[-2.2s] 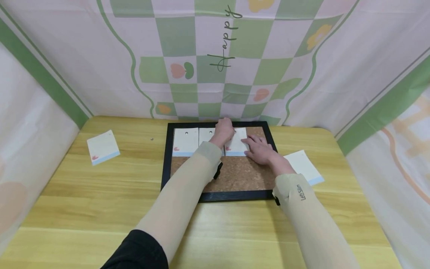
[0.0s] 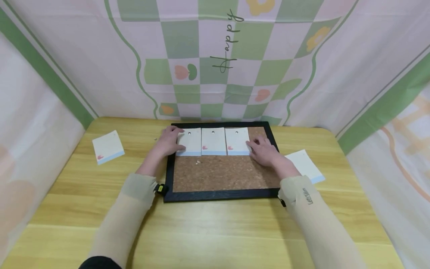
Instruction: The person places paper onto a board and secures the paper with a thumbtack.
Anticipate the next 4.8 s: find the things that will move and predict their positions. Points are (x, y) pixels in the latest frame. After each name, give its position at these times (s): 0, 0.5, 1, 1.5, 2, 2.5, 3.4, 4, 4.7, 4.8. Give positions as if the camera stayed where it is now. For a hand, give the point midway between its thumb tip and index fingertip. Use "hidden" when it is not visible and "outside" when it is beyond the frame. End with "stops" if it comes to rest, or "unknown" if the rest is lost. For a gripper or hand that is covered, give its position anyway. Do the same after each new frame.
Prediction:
white note paper with blue strip: (304, 166) (304, 166) (304, 166) (304, 167) (304, 166) (304, 167) (304, 165) (310, 154) (265, 155) (258, 158)
left hand: (194, 139) (182, 144) unknown
right hand: (257, 146) (263, 150) (290, 140) (314, 157) (314, 159) (314, 159) (318, 155) (328, 146) (282, 147) (276, 147)

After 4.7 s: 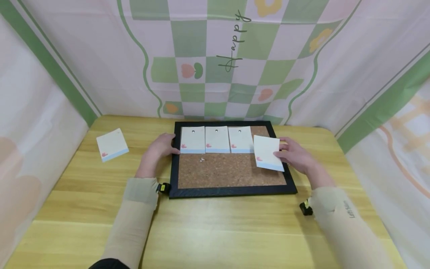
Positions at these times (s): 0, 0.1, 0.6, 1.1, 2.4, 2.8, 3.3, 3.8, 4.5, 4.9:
white note paper with blue strip: (268, 153) (262, 155) (234, 160) (210, 164) (192, 168) stops
right hand: (284, 145) (278, 146) (250, 148) (225, 152) (206, 157) (206, 162) (206, 163) (206, 166) stops

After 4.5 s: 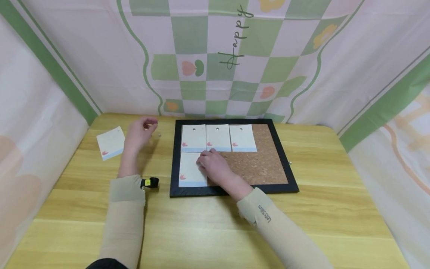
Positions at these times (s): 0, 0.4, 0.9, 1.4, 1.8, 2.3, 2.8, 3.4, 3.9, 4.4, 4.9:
small metal thumbtack: (159, 135) (159, 135) (160, 136) (161, 137) (162, 139) (165, 139) (165, 140) (170, 142) (176, 143) (187, 149) (193, 154)
left hand: (167, 123) (167, 125) (169, 133) (170, 136) (171, 137) (175, 137) (175, 137) (179, 138) (184, 140) (196, 148) (202, 154)
right hand: (207, 165) (208, 166) (209, 167) (211, 168) (209, 173) (210, 176) stops

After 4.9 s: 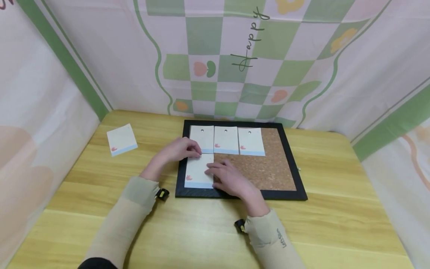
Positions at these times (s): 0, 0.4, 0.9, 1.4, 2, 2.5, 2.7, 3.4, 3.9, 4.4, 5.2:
left hand: (209, 156) (211, 156) (212, 156) (211, 155) (211, 156) (211, 155) (211, 156) (210, 156) (210, 156) (211, 156) (201, 142)

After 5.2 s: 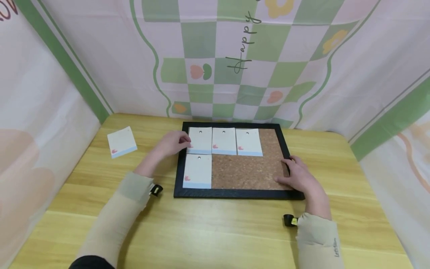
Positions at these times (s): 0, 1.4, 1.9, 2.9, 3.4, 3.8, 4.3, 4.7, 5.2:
white note paper with blue strip: (122, 142) (123, 141) (123, 141) (129, 138) (138, 132) (147, 129) (163, 128) (176, 133) (199, 141)
left hand: (199, 143) (131, 138) (136, 147) (131, 132) (139, 129) (149, 126) (164, 124) (175, 125) (199, 134)

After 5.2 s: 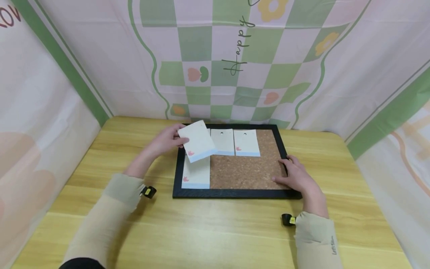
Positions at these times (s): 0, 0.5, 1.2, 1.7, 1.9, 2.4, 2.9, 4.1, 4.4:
white note paper with blue strip: (197, 141) (214, 156) (223, 164) (223, 168) (223, 168) stops
left hand: (197, 135) (214, 145) (226, 154) (229, 156) (229, 158) (228, 160) (228, 160) (229, 169) (228, 169)

